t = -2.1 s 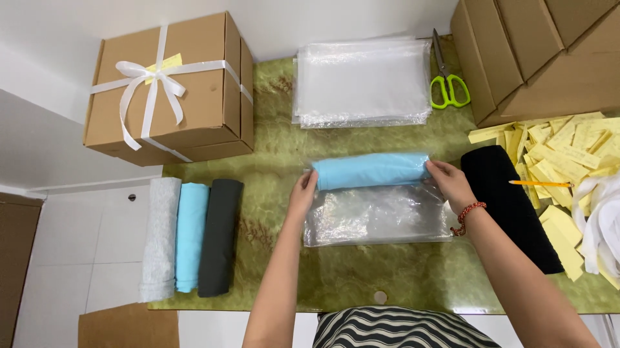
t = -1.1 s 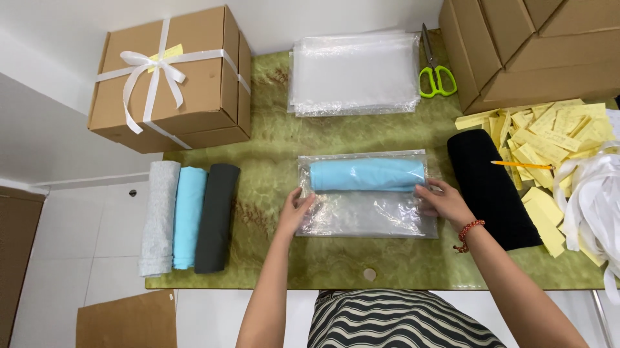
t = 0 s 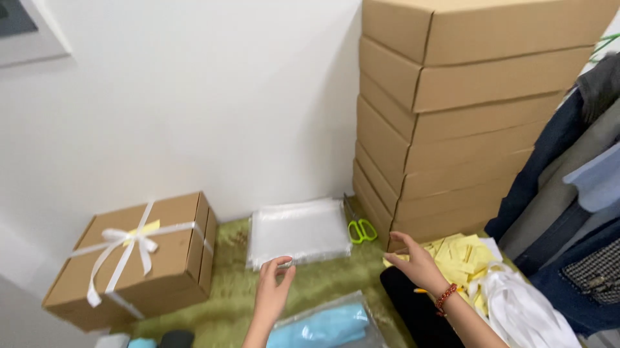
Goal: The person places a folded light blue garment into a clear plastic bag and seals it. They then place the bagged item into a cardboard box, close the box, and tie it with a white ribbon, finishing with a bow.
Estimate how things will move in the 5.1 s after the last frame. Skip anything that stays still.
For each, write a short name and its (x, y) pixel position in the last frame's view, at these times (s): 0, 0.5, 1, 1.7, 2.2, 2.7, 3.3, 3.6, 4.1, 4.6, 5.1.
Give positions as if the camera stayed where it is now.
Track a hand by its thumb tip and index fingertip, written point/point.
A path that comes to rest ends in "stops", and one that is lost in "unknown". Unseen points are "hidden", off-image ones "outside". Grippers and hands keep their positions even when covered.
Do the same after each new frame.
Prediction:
brown cardboard mailer box: (480, 27) (480, 27) (479, 35) (430, 43) (307, 113) (304, 187) (320, 236) (316, 237) (311, 248) (311, 238) (315, 232)
left hand: (293, 271)/(291, 262) (360, 198)/(363, 196) (357, 172)/(362, 168) (337, 145)/(330, 132) (241, 164)/(229, 154) (232, 224)/(227, 219) (245, 259)/(254, 265) (237, 262)/(254, 272) (252, 280)/(243, 279) (253, 289)/(248, 288) (240, 292)/(251, 290)
right hand: (388, 259)/(392, 236) (431, 99)/(452, 71) (460, 79)/(483, 32) (408, 100)/(414, 41) (310, 164)/(292, 142) (329, 226)/(303, 209) (328, 255)/(312, 247) (323, 255)/(311, 251) (307, 212)/(292, 205) (304, 171)/(279, 153) (325, 193)/(320, 170)

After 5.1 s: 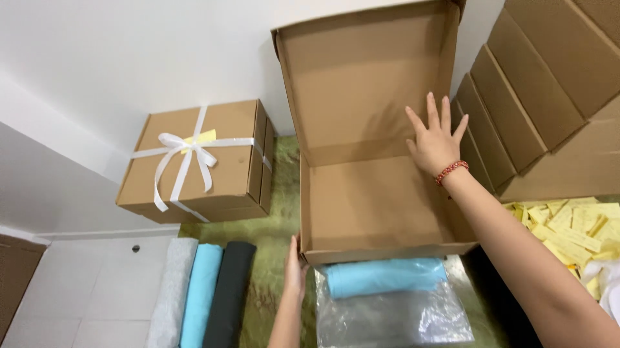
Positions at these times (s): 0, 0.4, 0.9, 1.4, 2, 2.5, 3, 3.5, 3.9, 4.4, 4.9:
clear plastic bag with rolled light blue garment: (389, 298) (387, 288) (387, 286) (390, 313) (388, 314) (393, 322) (397, 254) (374, 192) (378, 205) stops
left hand: (294, 240)/(303, 232) (331, 266)/(305, 258) (339, 302)/(302, 280) (329, 347)/(312, 328) (334, 297)/(316, 291) (334, 304)/(315, 291) (337, 238)/(316, 228) (331, 169)/(318, 180) (336, 193)/(324, 197) (324, 189)/(310, 176) (302, 242)/(290, 230)
right hand: (410, 142)/(411, 109) (458, 252)/(470, 231) (440, 295)/(453, 285) (453, 338)/(466, 324) (440, 282)/(442, 286) (441, 301)/(447, 303) (453, 222)/(454, 223) (412, 173)/(423, 170) (415, 178)/(425, 161) (437, 81)/(437, 68) (448, 103)/(448, 93)

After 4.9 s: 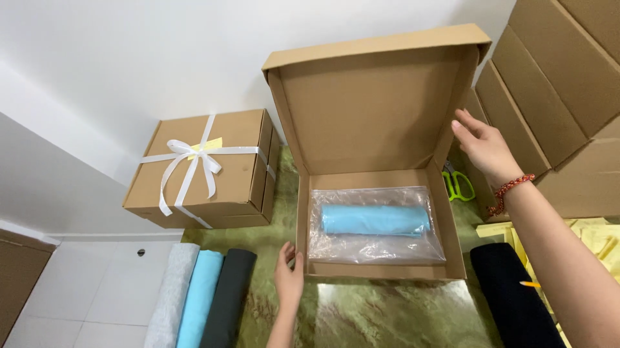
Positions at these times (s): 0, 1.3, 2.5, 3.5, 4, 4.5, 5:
brown cardboard mailer box: (376, 189) (382, 234) (376, 228) (389, 238) (394, 249) (401, 245) (391, 244)
left hand: (300, 256)/(289, 243) (281, 263)/(286, 250) (306, 247)/(295, 241) (247, 247)/(264, 235) (249, 256)/(254, 236) (260, 254)/(260, 233) (256, 251)/(257, 232)
right hand: (455, 127)/(457, 115) (471, 305)/(460, 273) (456, 251)/(456, 244) (536, 222)/(489, 208) (564, 229)/(510, 201) (562, 209)/(516, 197) (558, 207)/(514, 204)

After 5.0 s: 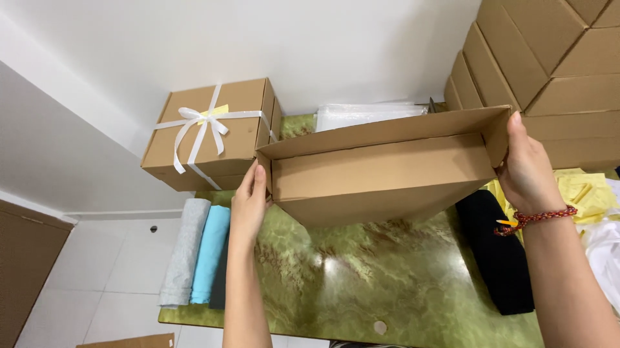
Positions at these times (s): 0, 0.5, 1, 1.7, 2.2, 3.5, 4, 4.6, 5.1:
brown cardboard mailer box: (380, 169) (375, 170) (373, 178) (383, 196) (363, 209) (361, 217) stops
left hand: (261, 168)/(261, 163) (261, 160)/(260, 161) (262, 164)/(271, 163) (283, 223)/(266, 204) (286, 258)/(280, 259) (353, 213)/(341, 190) (346, 185)/(339, 170) (349, 224)/(346, 206) (342, 282)/(351, 240)
right hand: (518, 119)/(486, 129) (509, 119)/(482, 128) (487, 139)/(468, 130) (493, 206)/(501, 167) (450, 238)/(452, 227) (383, 215)/(395, 190) (376, 184)/(393, 163) (385, 197)/(388, 179) (406, 284)/(396, 236)

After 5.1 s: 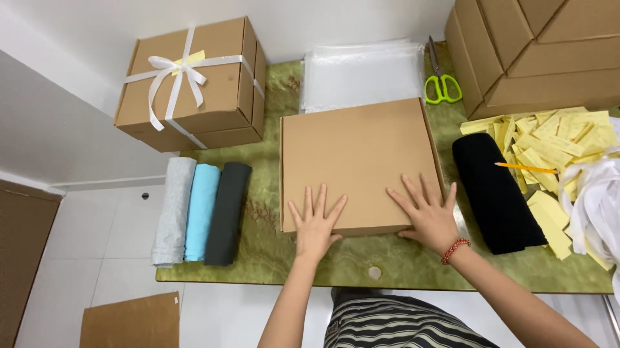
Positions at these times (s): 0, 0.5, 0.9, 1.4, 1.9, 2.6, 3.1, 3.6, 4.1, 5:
long white ribbon: hidden hidden hidden hidden hidden outside outside outside (581, 265) outside
left hand: (339, 239)/(346, 198) (320, 238)/(336, 209) (315, 243)/(324, 214) (324, 244)/(324, 215) (436, 271)/(438, 257) outside outside outside (617, 287)/(619, 286) outside
right hand: (402, 236)/(390, 191) (412, 236)/(403, 199) (419, 248)/(413, 213) (434, 273)/(432, 238) (476, 300)/(476, 276) outside outside/(611, 283) (618, 265)/outside (549, 267)/(555, 251) (409, 315)/(402, 304)

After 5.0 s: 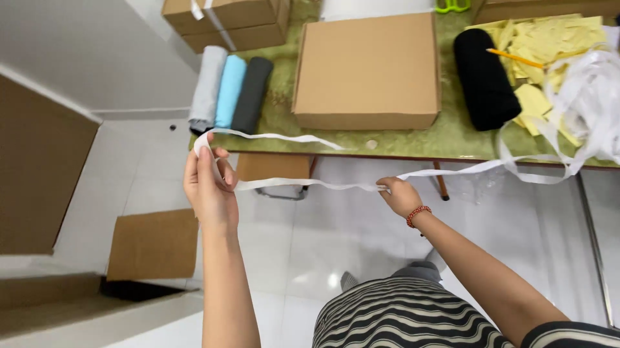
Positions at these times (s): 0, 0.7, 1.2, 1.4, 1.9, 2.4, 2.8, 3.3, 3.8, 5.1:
long white ribbon: (305, 182) (258, 207) (275, 183) (278, 184) (289, 184) (293, 185) (292, 187) (312, 173) (217, 141) (277, 143)
left hand: (202, 149)/(209, 136) (248, 201)/(260, 200) (225, 192)/(229, 198) (241, 191)/(242, 188) (284, 182)/(281, 194) (289, 178)/(294, 180) (284, 185)/(282, 194) (274, 182)/(270, 184) (148, 159)/(156, 165) (216, 171)/(217, 173)
right hand: (383, 193)/(378, 185) (254, 220)/(255, 218) (320, 176)/(322, 176) (312, 172)/(312, 172) (300, 183)/(303, 182) (290, 187)/(294, 186) (302, 184)/(314, 186) (358, 168)/(365, 169) (279, 125)/(281, 126) (340, 119)/(346, 126)

